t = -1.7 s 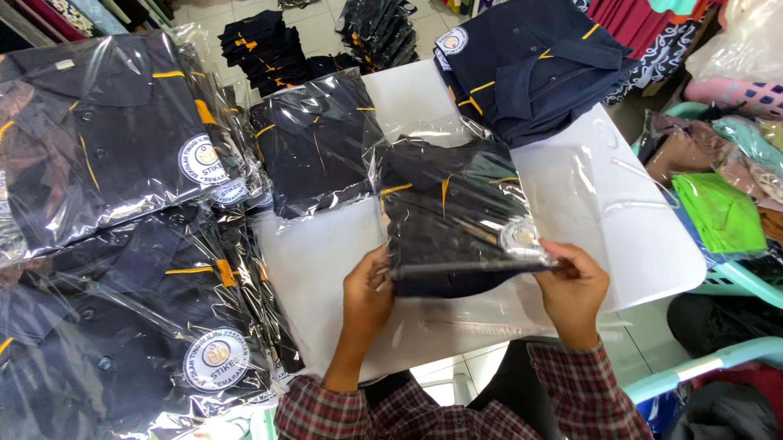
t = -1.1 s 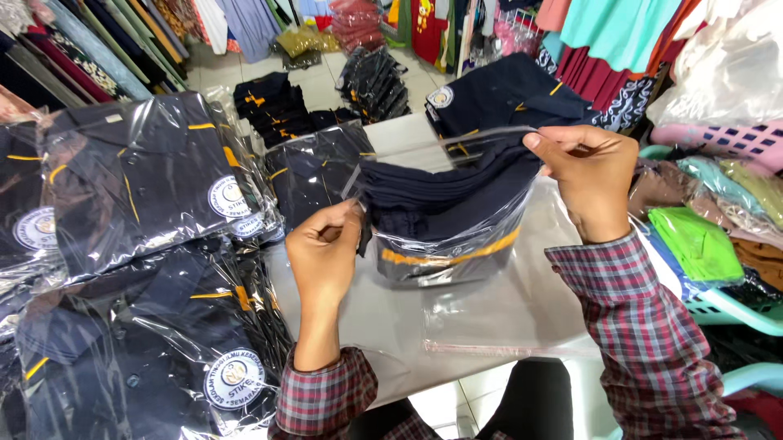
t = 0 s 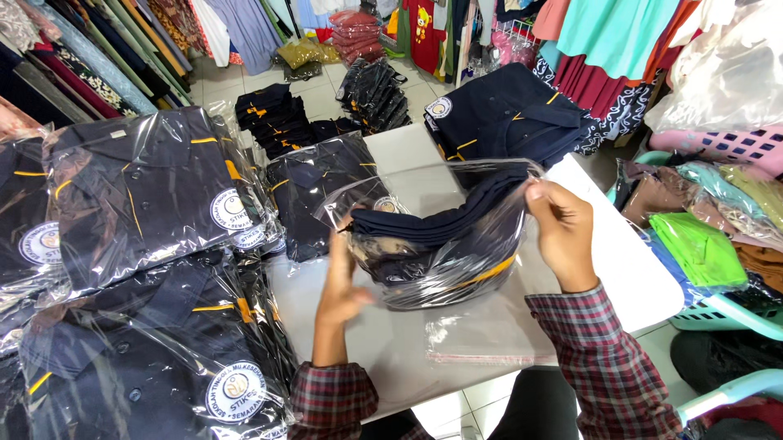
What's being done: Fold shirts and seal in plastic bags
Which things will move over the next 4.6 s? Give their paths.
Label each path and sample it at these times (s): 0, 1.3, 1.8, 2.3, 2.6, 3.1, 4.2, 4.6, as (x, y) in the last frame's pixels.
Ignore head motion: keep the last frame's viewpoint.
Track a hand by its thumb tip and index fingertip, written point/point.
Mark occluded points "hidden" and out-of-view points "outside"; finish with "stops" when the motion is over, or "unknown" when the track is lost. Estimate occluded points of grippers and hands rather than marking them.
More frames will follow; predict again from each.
navy shirt in clear plastic bag: (434, 244) (440, 325) (440, 330) (450, 318) (450, 329) (452, 325) (448, 329) (443, 329)
left hand: (371, 312)/(350, 213) (371, 276)/(366, 266) (378, 257)/(369, 255) (429, 242)/(427, 231) (493, 236)/(492, 234) (493, 233)/(494, 233) (451, 210)/(456, 211) (435, 226)/(436, 225)
right hand: (534, 195)/(526, 201) (501, 266)/(490, 239) (495, 228)/(493, 234) (501, 229)/(491, 233) (493, 237)/(489, 233) stops

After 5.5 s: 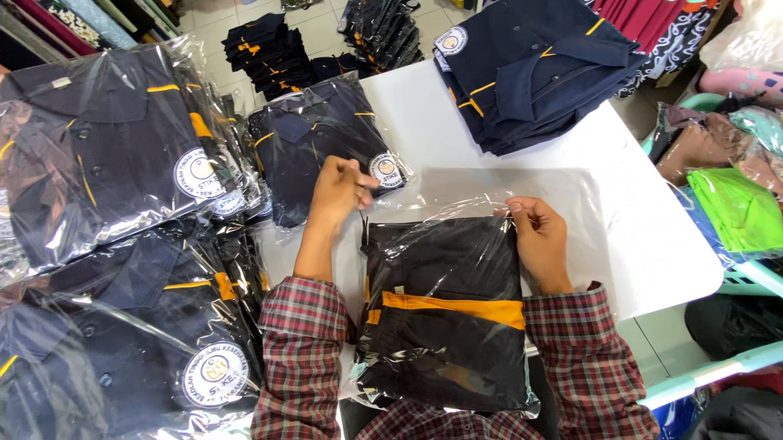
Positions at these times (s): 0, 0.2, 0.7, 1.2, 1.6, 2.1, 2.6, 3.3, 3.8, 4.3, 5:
left hand: (353, 174)/(356, 172) (321, 159)/(320, 164) (320, 236)/(304, 249) (327, 253)/(323, 254) (372, 219)/(354, 225) (360, 223)/(361, 219) (350, 221)/(361, 221) (348, 214)/(351, 226) (357, 215)/(357, 219) (355, 215)/(357, 218) (348, 216)/(349, 216)
right hand: (509, 211)/(502, 207) (511, 213)/(504, 208) (516, 209)/(511, 204) (505, 215)/(510, 208) (511, 210)/(514, 206) (508, 214)/(518, 211) (518, 214)/(516, 213) (532, 174)/(512, 212) (505, 195)/(506, 208) (513, 183)/(513, 195) (514, 194)/(511, 196)

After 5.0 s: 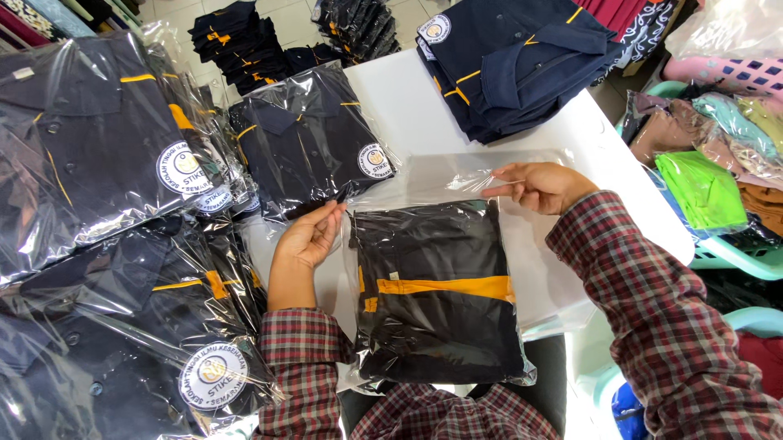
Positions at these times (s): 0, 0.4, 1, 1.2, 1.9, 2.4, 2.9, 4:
left hand: (335, 207)/(336, 208) (329, 214)/(327, 213) (344, 245)/(336, 244) (348, 248)/(340, 246) (387, 216)/(375, 199) (448, 257)/(416, 214) (427, 264)/(390, 232) (437, 296)/(408, 241)
right hand: (499, 180)/(496, 182) (505, 189)/(503, 191) (506, 221)/(501, 223) (505, 211)/(494, 222) (487, 226)/(493, 213) (488, 228)/(494, 213) (486, 230)/(494, 208) (446, 295)/(441, 247)

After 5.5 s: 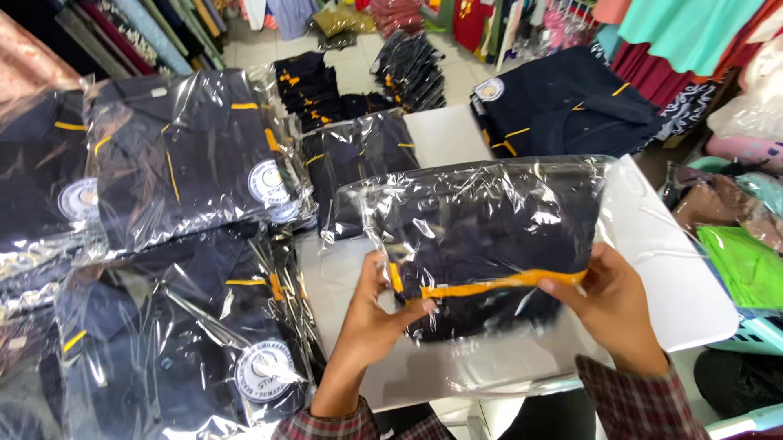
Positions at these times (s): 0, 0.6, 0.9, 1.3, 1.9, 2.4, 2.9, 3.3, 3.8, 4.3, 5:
navy shirt in clear plastic bag: (483, 251) (468, 311) (472, 308) (469, 308) (474, 306) (474, 303) (400, 161) (370, 161) (369, 165) (364, 164) (370, 152)
left hand: (432, 307)/(407, 264) (369, 325)/(409, 307) (443, 300)/(433, 266) (460, 310)/(442, 264) (448, 305)/(423, 264) (430, 322)/(402, 295) (375, 200)/(327, 182) (387, 192)/(337, 170) (374, 161)/(347, 138) (366, 158)/(341, 143) (364, 152)/(354, 143)
right hand: (546, 286)/(572, 272) (551, 311)/(544, 313) (520, 311)/(517, 274) (475, 320)/(480, 272) (508, 313)/(511, 273) (530, 329)/(540, 318) (452, 169)/(473, 154) (416, 170)/(427, 160) (377, 162)/(368, 135) (369, 160)/(364, 137) (498, 347)/(502, 291)

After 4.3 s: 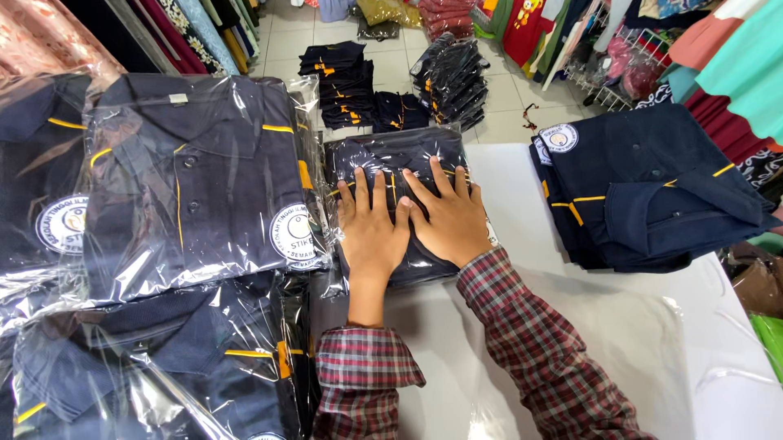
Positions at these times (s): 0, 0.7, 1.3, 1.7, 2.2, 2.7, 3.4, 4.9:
empty clear plastic bag: hidden (583, 402) (611, 375) (611, 379) (650, 298) (551, 317) (521, 328) (510, 314)
left hand: (406, 206)/(379, 181) (410, 212)/(399, 198) (529, 286)/(527, 289) (544, 319)/(537, 311) (629, 412)/(632, 352) (553, 306)/(556, 291) (485, 315)/(489, 313) (463, 306)/(460, 322)
right hand: (409, 210)/(406, 179) outside/(547, 402) (590, 389)/(582, 384) (613, 381)/(622, 376) (704, 347)/(692, 341) (541, 322)/(560, 309) (531, 322)/(533, 318) (518, 339)/(543, 321)

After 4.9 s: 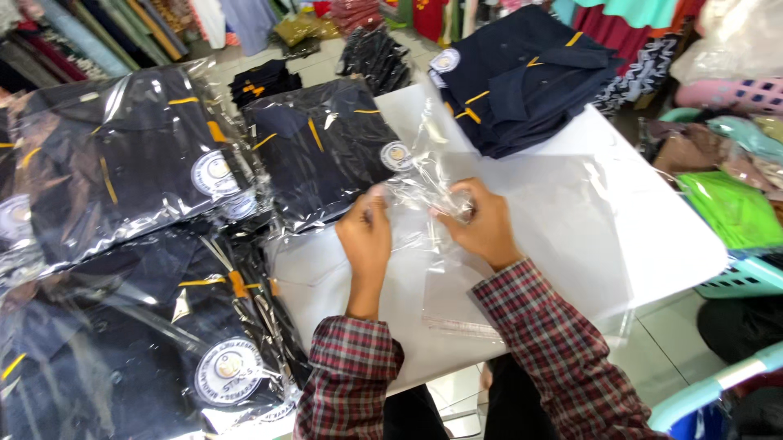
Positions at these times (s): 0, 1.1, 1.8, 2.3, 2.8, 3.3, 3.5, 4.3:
empty clear plastic bag: (418, 189) (390, 194) (381, 194) (356, 203) (354, 203) (363, 207) (361, 207) (352, 216)
left hand: (378, 194)/(384, 213) (344, 204)/(384, 200) (384, 215)/(356, 198) (378, 206)/(364, 185) (381, 207)/(371, 179) (370, 185)/(365, 172) (357, 189)/(367, 182) (331, 235)/(341, 158)
right hand: (440, 217)/(452, 193) (434, 240)/(411, 237) (427, 231)/(431, 232) (428, 246)/(431, 250) (420, 250)/(427, 257) (416, 267)/(424, 274) (415, 267)/(424, 276) (411, 292)/(418, 287)

